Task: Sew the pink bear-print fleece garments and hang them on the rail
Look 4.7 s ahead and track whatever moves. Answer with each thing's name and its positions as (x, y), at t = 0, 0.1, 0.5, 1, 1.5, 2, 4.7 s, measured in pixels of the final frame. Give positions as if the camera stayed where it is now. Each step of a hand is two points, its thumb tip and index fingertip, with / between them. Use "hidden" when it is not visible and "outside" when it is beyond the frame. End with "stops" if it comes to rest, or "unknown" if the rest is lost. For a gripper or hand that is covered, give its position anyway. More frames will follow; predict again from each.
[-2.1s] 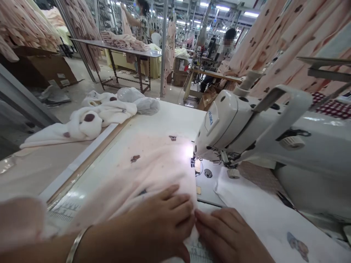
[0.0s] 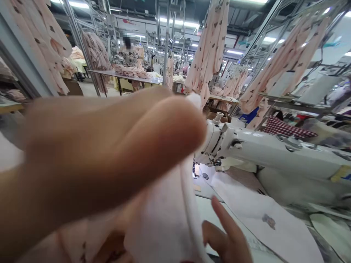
pink bear-print fleece garment: hidden (149, 197) (157, 205) (153, 204) (152, 206) (153, 216) (148, 176)
right hand: (192, 237)/(209, 189) (197, 227)/(210, 191) (199, 218)/(197, 210) (197, 202)/(197, 205) (190, 218)/(182, 215) (191, 213)/(184, 214) (188, 214)/(192, 217)

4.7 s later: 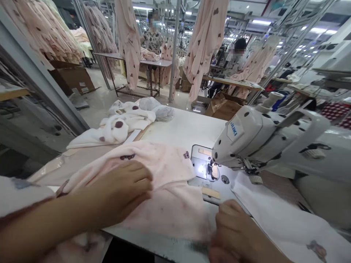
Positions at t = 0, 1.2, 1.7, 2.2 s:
pink bear-print fleece garment: (154, 183) (139, 185) (141, 172) (151, 179)
left hand: (149, 191)/(152, 193) (203, 208)/(207, 201) (207, 189)/(209, 181) (199, 176)/(196, 173)
right hand: (210, 247)/(213, 245) (221, 183)/(220, 190) (221, 169)/(218, 170) (223, 174)/(226, 178)

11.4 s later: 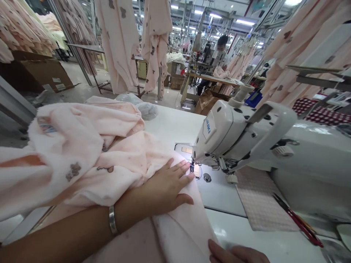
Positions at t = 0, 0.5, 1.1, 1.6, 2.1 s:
pink bear-print fleece garment: (112, 168) (120, 181) (119, 157) (121, 137) (106, 184)
pale fleece panel with bear print: (184, 230) (196, 259) (174, 207) (174, 167) (168, 219)
left hand: (194, 199)/(194, 176) (195, 224)/(198, 200) (185, 179)/(189, 165) (181, 151)/(185, 140) (181, 164)/(179, 159)

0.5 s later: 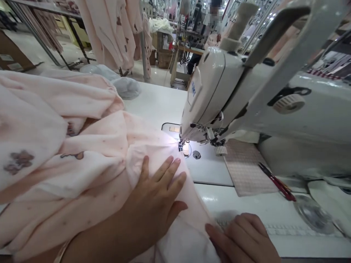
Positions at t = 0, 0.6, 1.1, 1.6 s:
pink bear-print fleece garment: (93, 168) (88, 140) (91, 118) (79, 173)
pale fleece panel with bear print: (184, 230) (161, 186) (161, 147) (155, 198)
left hand: (183, 199)/(186, 177) (172, 158)/(176, 144) (168, 131)/(172, 119) (167, 143)/(164, 138)
right hand: (218, 233)/(210, 228) (192, 188)/(182, 185) (184, 162)/(179, 158) unknown

